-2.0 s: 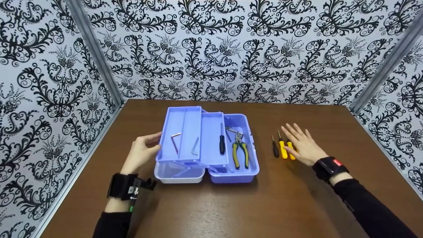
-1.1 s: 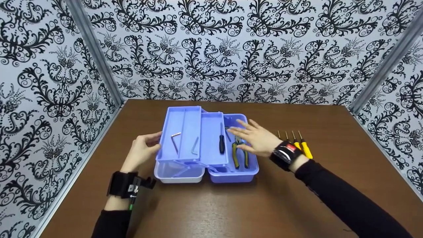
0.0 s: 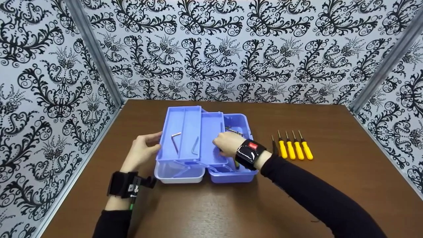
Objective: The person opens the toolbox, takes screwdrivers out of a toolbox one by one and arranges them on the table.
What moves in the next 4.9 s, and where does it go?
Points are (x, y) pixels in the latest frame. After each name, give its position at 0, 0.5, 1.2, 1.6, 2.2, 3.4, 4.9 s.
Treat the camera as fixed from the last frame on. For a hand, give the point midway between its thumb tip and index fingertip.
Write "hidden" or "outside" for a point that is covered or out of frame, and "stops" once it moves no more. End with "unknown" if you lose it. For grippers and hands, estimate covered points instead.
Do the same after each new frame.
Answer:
black-handled screwdriver: (222, 138) (222, 136) (222, 128) (228, 126) (251, 124) (316, 142) (315, 147)
right hand: (222, 152) (222, 150) (221, 139) (233, 134) (261, 131) (323, 151) (295, 149)

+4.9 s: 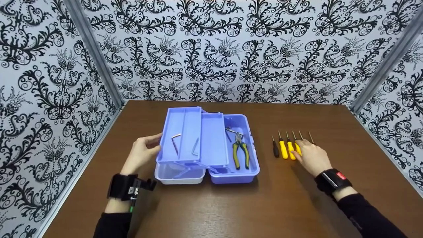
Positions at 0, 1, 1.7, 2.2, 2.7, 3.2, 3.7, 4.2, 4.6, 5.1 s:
purple toolbox with white lid: (208, 148) (208, 148) (208, 148) (208, 146) (212, 144) (218, 143) (225, 142) (229, 141) (232, 141) (234, 144)
left hand: (163, 142) (163, 141) (163, 156) (159, 152) (166, 138) (179, 139) (204, 141) (219, 147) (239, 153) (253, 164)
right hand: (296, 149) (257, 151) (255, 153) (255, 153) (256, 154) (259, 151) (256, 146) (257, 146) stops

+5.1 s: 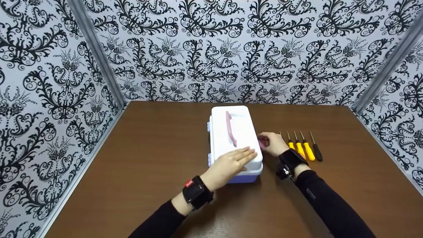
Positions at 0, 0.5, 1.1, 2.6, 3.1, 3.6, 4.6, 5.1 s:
purple toolbox with white lid: (235, 144) (236, 144) (236, 144) (235, 144) (234, 144) (229, 144) (228, 144) (217, 146)
left hand: (253, 164) (254, 164) (253, 164) (253, 164) (240, 154) (231, 151) (249, 154) (230, 158)
right hand: (260, 144) (258, 135) (256, 137) (257, 139) (256, 140) (251, 140) (263, 139) (266, 143)

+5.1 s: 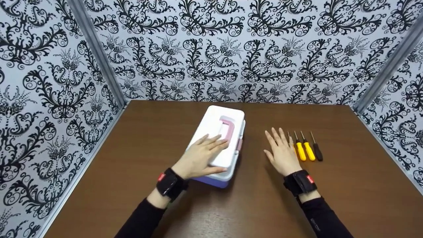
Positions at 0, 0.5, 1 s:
purple toolbox with white lid: (217, 145) (193, 138) (183, 126)
left hand: (229, 158) (186, 150) (167, 129)
right hand: (266, 143) (273, 143) (276, 143)

